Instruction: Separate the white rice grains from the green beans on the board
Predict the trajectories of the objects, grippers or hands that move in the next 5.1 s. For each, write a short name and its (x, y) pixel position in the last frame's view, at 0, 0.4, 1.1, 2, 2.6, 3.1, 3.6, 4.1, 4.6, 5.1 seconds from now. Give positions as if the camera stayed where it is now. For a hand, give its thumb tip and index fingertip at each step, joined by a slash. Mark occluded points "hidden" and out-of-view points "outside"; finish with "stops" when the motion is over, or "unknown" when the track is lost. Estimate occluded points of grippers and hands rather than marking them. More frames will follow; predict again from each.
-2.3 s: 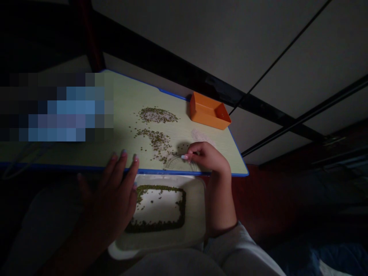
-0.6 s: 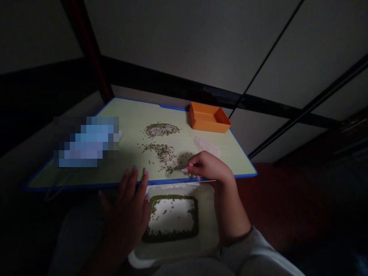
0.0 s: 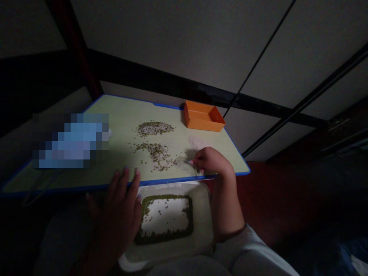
clear plastic scraper: (185, 163) (186, 164) (191, 162) (188, 159) (186, 161) (187, 161) (186, 161) (196, 155) (199, 150) (185, 150)
right hand: (190, 163)/(198, 169) (193, 163)/(199, 170) (197, 160)/(204, 168) (194, 158)/(202, 164) (192, 160)/(198, 167) (193, 161)/(199, 168) (193, 159)/(199, 167) (201, 155)/(206, 164) (202, 150)/(205, 155) (192, 148)/(194, 151)

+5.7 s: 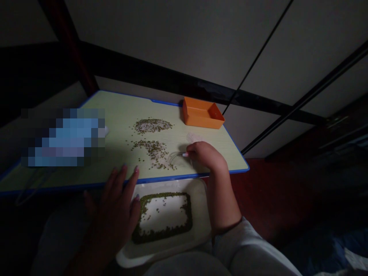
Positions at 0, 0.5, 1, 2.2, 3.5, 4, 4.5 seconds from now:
right hand: (187, 154)/(189, 159) (192, 158)/(197, 163) (185, 160)/(191, 164) (183, 158)/(189, 163) stops

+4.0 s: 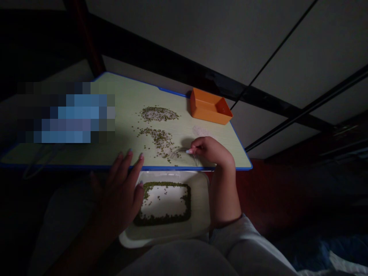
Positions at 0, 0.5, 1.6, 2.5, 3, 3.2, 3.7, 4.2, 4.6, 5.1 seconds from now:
clear plastic scraper: (182, 154) (180, 154) (175, 156) (190, 153) (194, 151) (191, 152) (191, 154) (189, 153) (192, 151) (194, 148)
right hand: (188, 152)/(195, 157) (186, 151)/(193, 157) (181, 151)/(188, 157) (195, 151)/(202, 157) (199, 149)/(205, 156) (198, 150)/(204, 156) (197, 152)/(203, 158) (195, 152)/(201, 158) (199, 150)/(206, 157) (201, 147)/(206, 155)

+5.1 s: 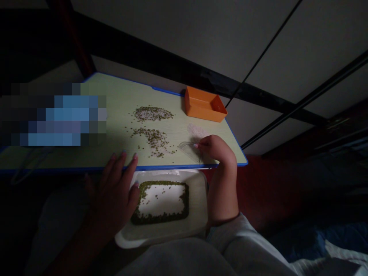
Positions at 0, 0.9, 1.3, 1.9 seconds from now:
clear plastic scraper: (189, 146) (196, 136) (188, 140) (177, 137)
right hand: (196, 146)/(201, 153) (203, 135)/(205, 143) (194, 139)/(199, 147) (183, 134)/(187, 140)

